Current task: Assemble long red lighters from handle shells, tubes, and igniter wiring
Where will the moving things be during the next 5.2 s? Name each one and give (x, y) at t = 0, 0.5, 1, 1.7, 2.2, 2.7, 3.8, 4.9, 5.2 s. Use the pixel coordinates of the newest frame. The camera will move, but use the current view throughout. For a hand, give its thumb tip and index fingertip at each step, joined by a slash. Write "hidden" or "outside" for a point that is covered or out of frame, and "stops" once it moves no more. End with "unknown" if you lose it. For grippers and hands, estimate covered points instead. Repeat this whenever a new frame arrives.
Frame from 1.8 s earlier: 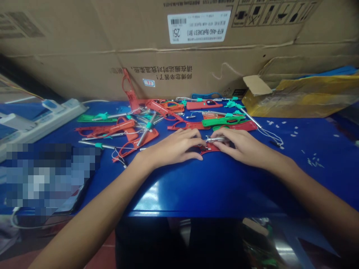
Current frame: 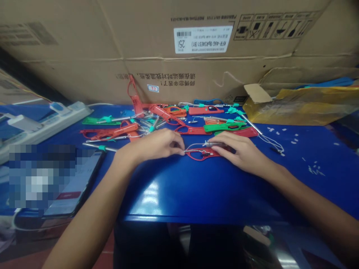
clear lighter gas tank: (219, 144) (217, 146) (247, 128) (266, 137) (264, 147) stops
small green plastic trigger: hidden hidden hidden hidden (234, 110) (232, 108) (206, 137) (196, 151) (192, 145)
left hand: (187, 154)/(185, 153) (202, 150)/(198, 152) (197, 146)/(194, 151) (174, 122)/(173, 116) (167, 116)/(167, 114) (174, 118)/(175, 118) (202, 136)/(203, 133) (191, 150)/(191, 150) (189, 145)/(187, 143)
right hand: (215, 148)/(208, 145) (217, 149)/(209, 147) (237, 131)/(231, 131) (262, 137)/(260, 138) (262, 126)/(258, 128) (232, 113)/(229, 109) (202, 144)/(201, 138) (205, 159)/(207, 156) (205, 159)/(202, 154)

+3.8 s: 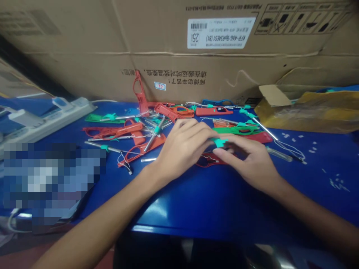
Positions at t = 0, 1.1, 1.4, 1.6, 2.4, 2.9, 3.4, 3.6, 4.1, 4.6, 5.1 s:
small green plastic trigger: (220, 143) (205, 156) (202, 150) (202, 146) (201, 151) (202, 143) (203, 147) (203, 147) (203, 147) (203, 145) (204, 157)
red lighter handle shell with metal tube: (213, 159) (210, 159) (211, 159) (208, 158) (206, 156) (206, 156) (207, 157) (207, 157) (207, 155) (208, 156) (212, 158)
left hand: (215, 141)/(216, 137) (199, 154)/(199, 154) (197, 149)/(196, 147) (197, 146)/(193, 145) (200, 151)/(192, 153) (199, 146)/(193, 148) (199, 148)/(193, 149) (199, 148)/(193, 150) (198, 149)/(192, 150) (199, 148)/(193, 147) (198, 156)/(194, 155)
right hand: (214, 150)/(213, 142) (214, 166)/(216, 162) (214, 165)/(211, 159) (214, 164)/(207, 158) (213, 165)/(203, 159) (211, 152)/(209, 148) (212, 152)/(210, 152) (212, 150)/(212, 153) (210, 149)/(210, 151) (211, 149)/(210, 150) (219, 161)/(211, 157)

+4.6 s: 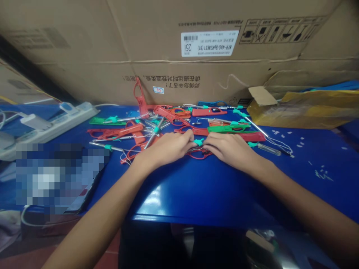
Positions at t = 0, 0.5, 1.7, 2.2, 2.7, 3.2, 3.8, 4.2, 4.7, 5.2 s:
small green plastic trigger: (199, 142) (199, 153) (202, 154) (201, 153) (201, 153) (201, 153) stops
left hand: (195, 145)/(189, 144) (194, 152)/(191, 152) (196, 154)/(193, 154) (195, 152)/(192, 151) (195, 152)/(192, 151) (196, 152)/(195, 152) (196, 152)/(194, 151) (196, 149)/(192, 147) (196, 149)/(191, 147) (197, 150)/(195, 149)
right hand: (206, 146)/(205, 147) (213, 155)/(206, 152) (206, 160)/(204, 154) (204, 161)/(203, 154) (203, 160)/(201, 153) (203, 159)/(200, 152) (203, 158)/(202, 153) (203, 159)/(203, 151) (205, 157)/(200, 150) (205, 157)/(202, 151)

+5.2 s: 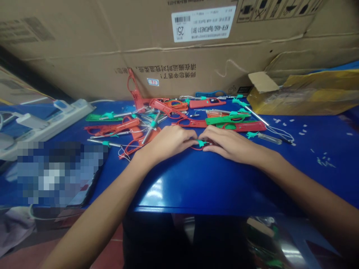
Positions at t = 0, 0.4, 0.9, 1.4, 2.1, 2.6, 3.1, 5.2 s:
left hand: (195, 142)/(193, 142) (189, 142)/(189, 141) (187, 139)/(190, 140) (188, 140)/(190, 141) (182, 142)/(183, 143) (182, 141)/(185, 143) (188, 148)/(187, 147) (202, 138)/(199, 139)
right hand: (203, 149)/(200, 144) (203, 148)/(199, 143) (204, 148)/(191, 142) (204, 148)/(192, 143) (206, 149)/(193, 142) (204, 147)/(194, 131) (210, 142)/(205, 140) (259, 119)/(268, 123)

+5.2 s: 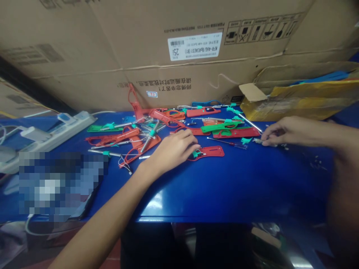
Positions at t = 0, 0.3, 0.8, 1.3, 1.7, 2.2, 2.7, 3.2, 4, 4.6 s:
clear lighter gas tank: (266, 142) (244, 132) (216, 147) (214, 147) (213, 148) (212, 150) (212, 149) stops
right hand: (251, 126)/(260, 130) (237, 136)/(237, 136) (211, 151)/(213, 150) (210, 151)/(210, 149) stops

